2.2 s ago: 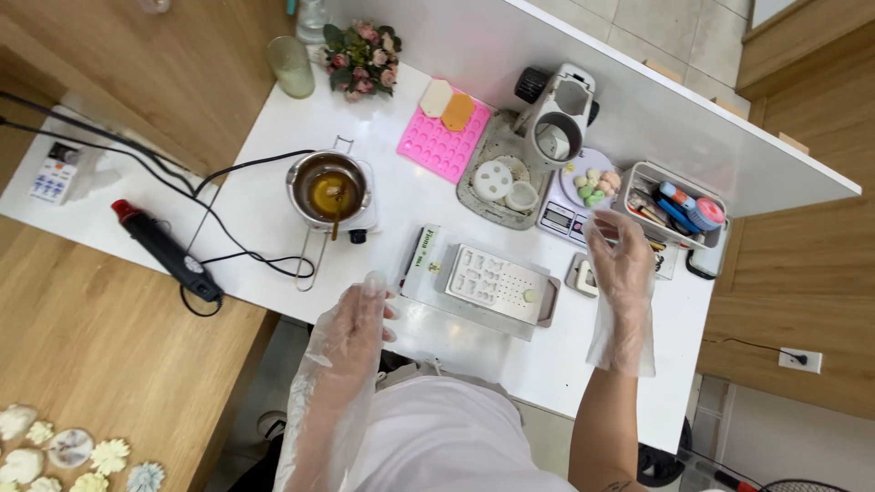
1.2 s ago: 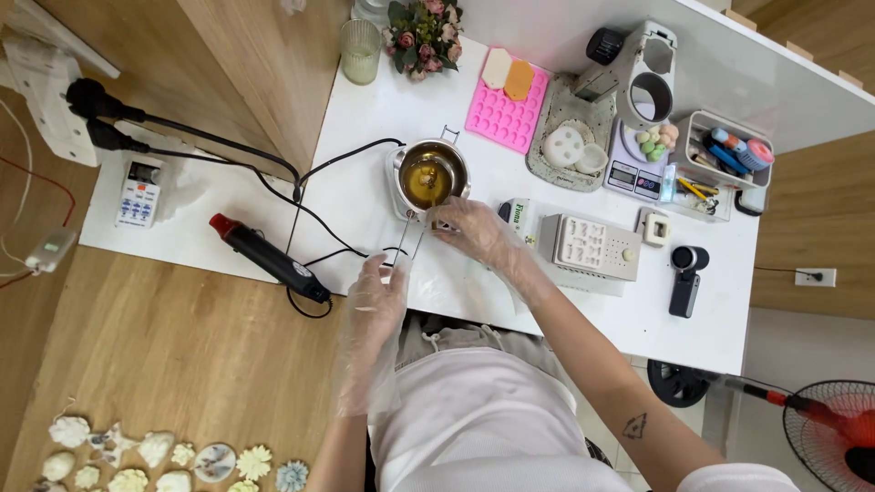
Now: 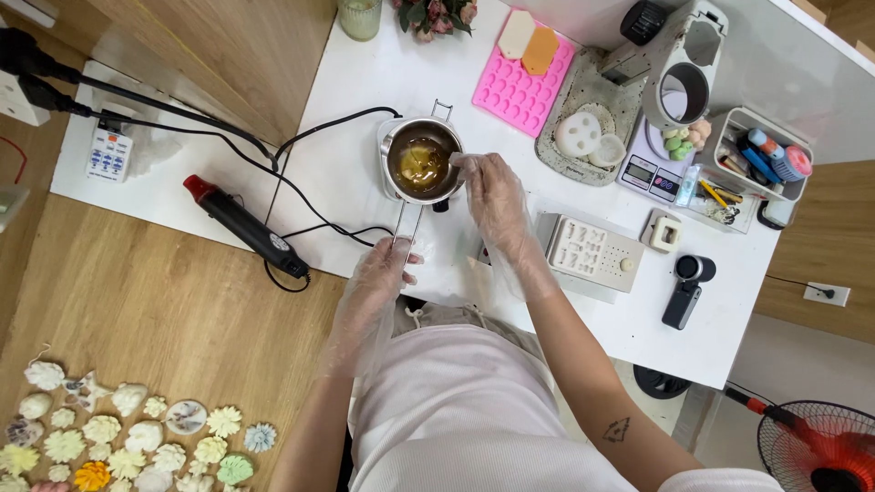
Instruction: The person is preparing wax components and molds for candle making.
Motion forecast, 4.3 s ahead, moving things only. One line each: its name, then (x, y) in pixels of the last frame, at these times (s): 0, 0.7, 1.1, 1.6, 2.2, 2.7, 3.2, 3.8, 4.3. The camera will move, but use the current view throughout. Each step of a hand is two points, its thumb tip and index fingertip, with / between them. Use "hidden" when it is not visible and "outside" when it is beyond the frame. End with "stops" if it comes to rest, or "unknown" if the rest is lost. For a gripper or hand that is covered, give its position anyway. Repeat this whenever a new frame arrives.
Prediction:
small gold stirring spoon: (439, 168) (429, 168) (430, 174) (419, 185) (420, 186) (431, 183) (431, 182) (425, 183) (437, 178)
left hand: (406, 241)/(414, 246) (408, 240)/(416, 246) (409, 242)/(416, 247) (410, 241)/(417, 247) (412, 245)/(418, 249) (415, 246)/(418, 251) (394, 228)/(390, 226) (375, 182)/(393, 192) (373, 186)/(388, 200)
right hand: (467, 163)/(457, 160) (461, 153)/(445, 163) (457, 163)/(441, 172) (441, 202)/(429, 183) (441, 204)/(428, 187) (464, 175)/(445, 178) (471, 173)/(450, 178) (473, 173)/(449, 180) (471, 174)/(459, 173)

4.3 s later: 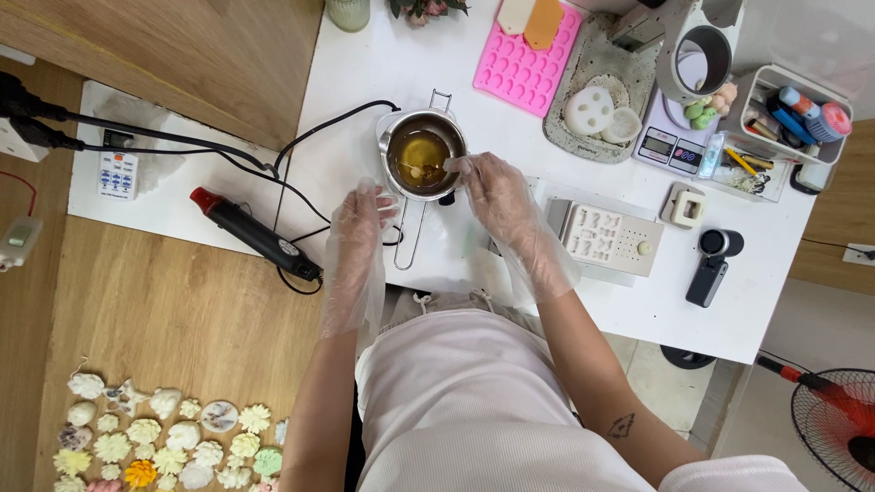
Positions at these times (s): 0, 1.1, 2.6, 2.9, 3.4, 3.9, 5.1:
small gold stirring spoon: (432, 168) (423, 158) (414, 185) stops
left hand: (366, 182)/(384, 193) (368, 183)/(386, 194) (369, 180)/(382, 177) (380, 181)/(374, 163) (390, 179)/(383, 155) (387, 167)/(383, 156) (389, 174)/(385, 164)
right hand: (463, 163)/(452, 163) (451, 146)/(436, 156) (426, 198)/(419, 180) stops

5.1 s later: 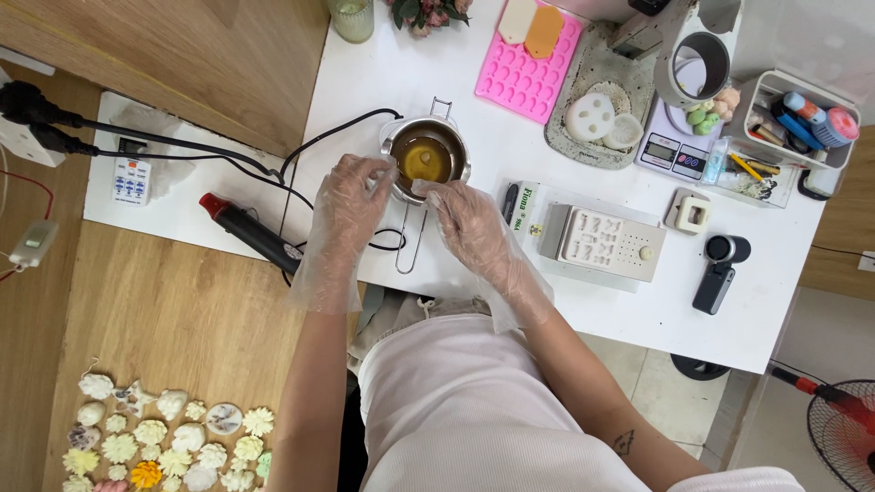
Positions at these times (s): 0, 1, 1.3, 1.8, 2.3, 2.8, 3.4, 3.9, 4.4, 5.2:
small gold stirring spoon: (414, 186) (416, 184) (416, 177) (432, 177) (439, 183) (460, 181) hidden hidden hidden hidden
left hand: (394, 178)/(390, 168) (394, 173)/(390, 163) (392, 168)/(388, 162) (397, 166)/(395, 156) (413, 168)/(413, 153) (420, 148)/(415, 138) (579, 163)/(582, 151) (787, 180)/(777, 173) (732, 169)/(726, 173) (764, 173)/(739, 175)
right hand: (435, 202)/(427, 187) (437, 201)/(428, 184) (438, 196)/(429, 184) (457, 184)/(447, 176) (465, 185)/(453, 180) (511, 261)/(511, 240) (614, 293)/(608, 274) (736, 312)/(729, 300) (762, 304)/(755, 293) (767, 295)/(755, 286)

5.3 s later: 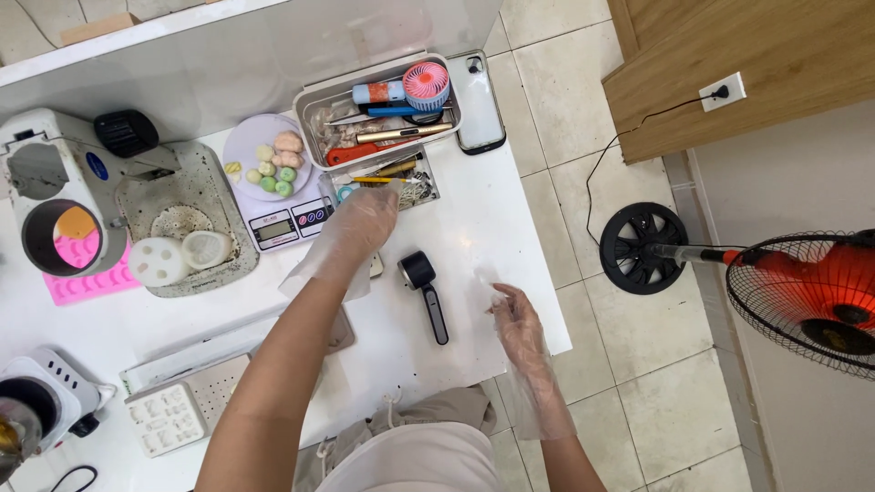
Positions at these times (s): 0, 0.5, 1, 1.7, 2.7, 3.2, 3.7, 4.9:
left hand: (391, 192)/(385, 204) (388, 197)/(389, 189) (380, 204)/(372, 186) (409, 198)/(410, 190) (401, 210)/(401, 204) (287, 161)/(330, 147) (57, 409)/(127, 360) outside
right hand: (493, 300)/(492, 287) (497, 299)/(495, 288) (500, 296)/(498, 287) (499, 295)/(495, 283) (505, 294)/(500, 282) (495, 288)/(491, 278) (428, 278)/(428, 257) outside

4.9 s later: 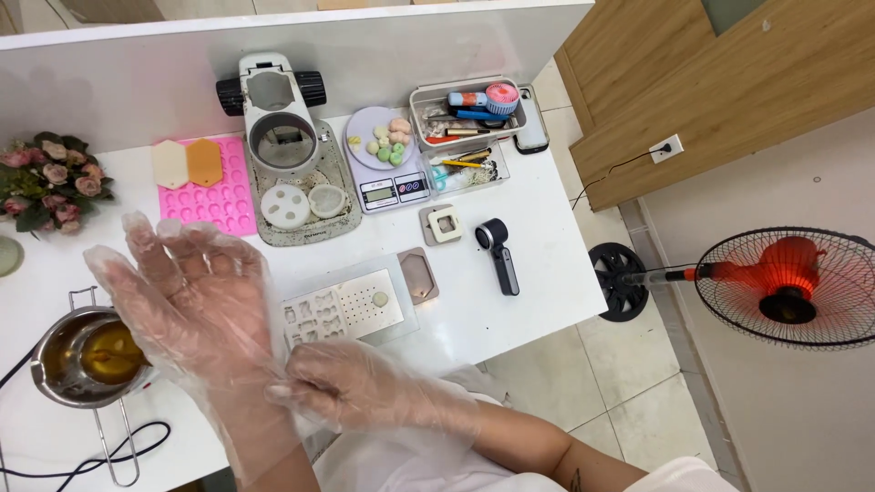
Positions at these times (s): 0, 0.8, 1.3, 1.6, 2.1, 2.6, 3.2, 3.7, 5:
yellow-handled craft knife: (462, 164) (457, 163) (462, 159) (473, 134) (308, 268) (101, 390) (120, 372) (116, 364) (87, 390)
left hand: (95, 267)/(143, 243) (126, 425)/(147, 369) outside/(138, 419) outside/(135, 413) outside/(81, 389) outside/(81, 369) outside/(89, 386) outside/(100, 397) outside/(50, 389)
right hand: (279, 404)/(313, 392) (478, 168)/(475, 158) (480, 156)/(479, 152) (489, 136)/(490, 133) (306, 303)/(290, 282) (97, 438)/(53, 412) (113, 419)/(71, 393) (96, 419)/(57, 388) (78, 437)/(21, 426)

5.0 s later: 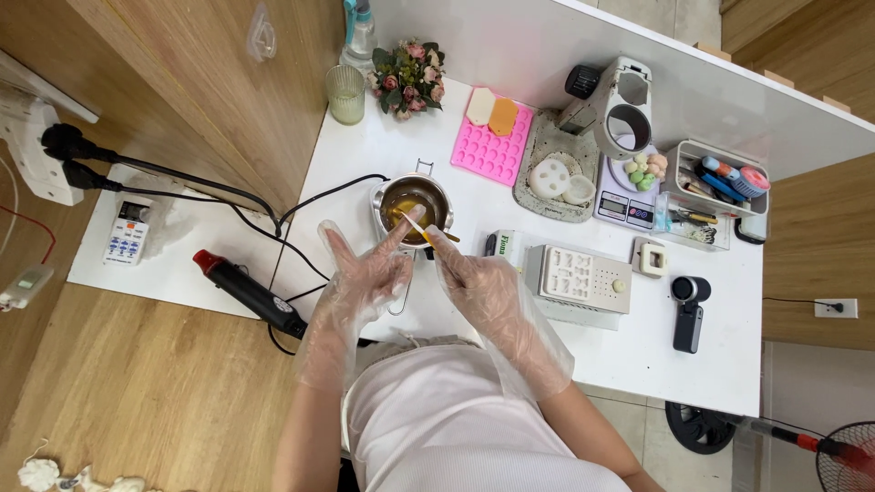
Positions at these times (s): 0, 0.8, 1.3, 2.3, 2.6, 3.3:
yellow-handled craft knife: (421, 231) (417, 227) (424, 227) (422, 223) (464, 206) (441, 253)
left hand: (315, 233)/(415, 215) (304, 245)/(406, 219) (304, 244)/(411, 220) (313, 246)/(419, 229) (310, 239)/(400, 227) (404, 271)/(429, 290)
right hand: (440, 259)/(432, 228) (437, 255)/(426, 224) (444, 252)/(433, 218) (441, 252)/(428, 222) (465, 235)/(465, 205) (452, 270)/(457, 263)

